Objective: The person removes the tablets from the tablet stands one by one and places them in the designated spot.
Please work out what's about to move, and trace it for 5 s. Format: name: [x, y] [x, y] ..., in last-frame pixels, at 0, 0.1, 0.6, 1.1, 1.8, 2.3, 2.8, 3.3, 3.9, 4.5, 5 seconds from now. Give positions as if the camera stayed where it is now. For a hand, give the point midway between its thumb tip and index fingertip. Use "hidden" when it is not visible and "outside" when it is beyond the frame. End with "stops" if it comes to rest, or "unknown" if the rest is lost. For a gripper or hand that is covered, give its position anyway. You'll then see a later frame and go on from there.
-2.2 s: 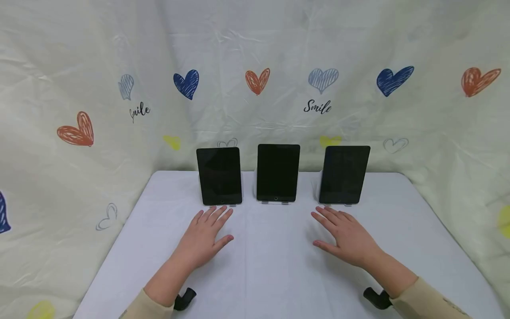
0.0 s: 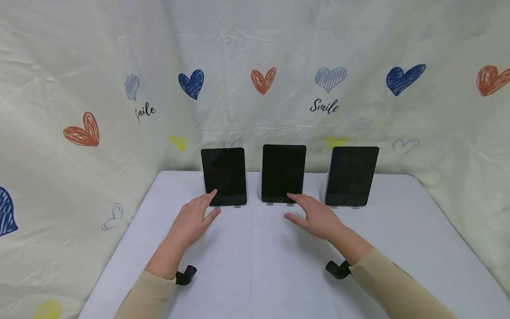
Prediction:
left hand: [224, 201] [224, 200] [219, 196] [216, 193] [211, 185] [210, 179] [210, 172] [211, 172] [210, 175] stops
right hand: [293, 207] [292, 204] [283, 199] [278, 194] [268, 188] [260, 182] [253, 177] [250, 174] stops

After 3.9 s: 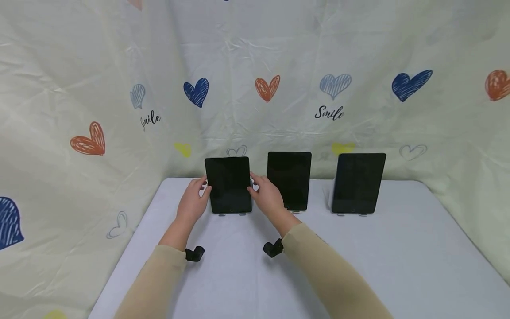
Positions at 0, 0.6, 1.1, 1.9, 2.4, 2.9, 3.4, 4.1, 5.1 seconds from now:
black tablet: [229, 185] [228, 186] [228, 187] [231, 194] [229, 202] [228, 212] [226, 222] [227, 239] [225, 253]
left hand: [215, 182] [213, 182] [213, 183] [214, 187] [212, 193] [210, 203] [208, 212] [211, 227] [212, 243]
right hand: [255, 181] [255, 181] [256, 180] [259, 185] [258, 191] [256, 200] [255, 209] [256, 225] [255, 241]

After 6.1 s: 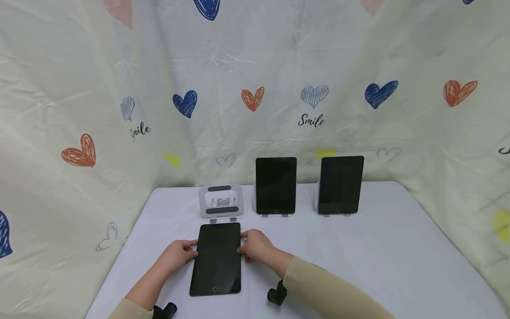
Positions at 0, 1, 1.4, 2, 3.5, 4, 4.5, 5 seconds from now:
left hand: [203, 249] [203, 246] [205, 239] [227, 225] [254, 200] [259, 187] [262, 179] [264, 178]
right hand: [246, 245] [249, 239] [258, 234] [283, 224] [311, 198] [306, 188] [303, 180] [300, 178]

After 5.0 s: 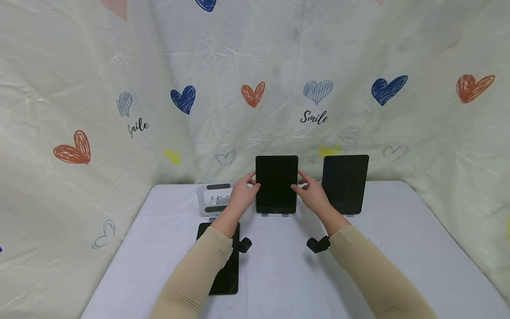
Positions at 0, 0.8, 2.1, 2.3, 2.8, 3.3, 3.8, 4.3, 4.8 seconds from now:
black tablet: [277, 184] [277, 185] [277, 186] [278, 186] [277, 192] [277, 204] [279, 221] [279, 237] [281, 245]
left hand: [264, 177] [263, 178] [263, 179] [263, 178] [263, 182] [262, 193] [263, 209] [262, 223] [263, 235]
right hand: [302, 177] [304, 179] [305, 178] [307, 178] [306, 182] [306, 192] [308, 209] [308, 222] [308, 233]

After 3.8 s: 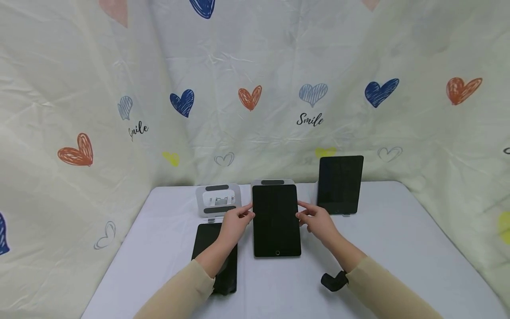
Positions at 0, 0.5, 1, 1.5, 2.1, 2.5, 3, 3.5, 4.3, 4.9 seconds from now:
black tablet: [276, 221] [275, 238] [277, 248] [279, 252] [278, 259] [277, 258] [277, 257] [276, 257] [277, 265] [277, 265]
left hand: [261, 208] [259, 223] [261, 234] [262, 240] [263, 246] [262, 246] [263, 247] [262, 246] [262, 241] [272, 230]
right hand: [305, 208] [304, 221] [304, 232] [305, 237] [305, 243] [304, 244] [304, 243] [304, 242] [309, 238] [321, 227]

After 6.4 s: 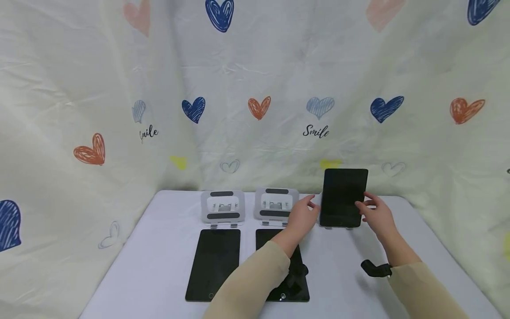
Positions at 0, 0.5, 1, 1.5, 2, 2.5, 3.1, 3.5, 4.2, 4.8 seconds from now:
black tablet: [343, 198] [343, 198] [343, 198] [344, 198] [346, 199] [346, 199] [349, 202] [349, 211] [347, 232] [352, 250]
left hand: [324, 200] [330, 193] [331, 191] [332, 191] [332, 193] [332, 193] [334, 194] [334, 203] [332, 221] [335, 238]
right hand: [368, 197] [369, 192] [371, 191] [376, 192] [377, 194] [378, 193] [381, 194] [382, 201] [377, 220] [380, 237]

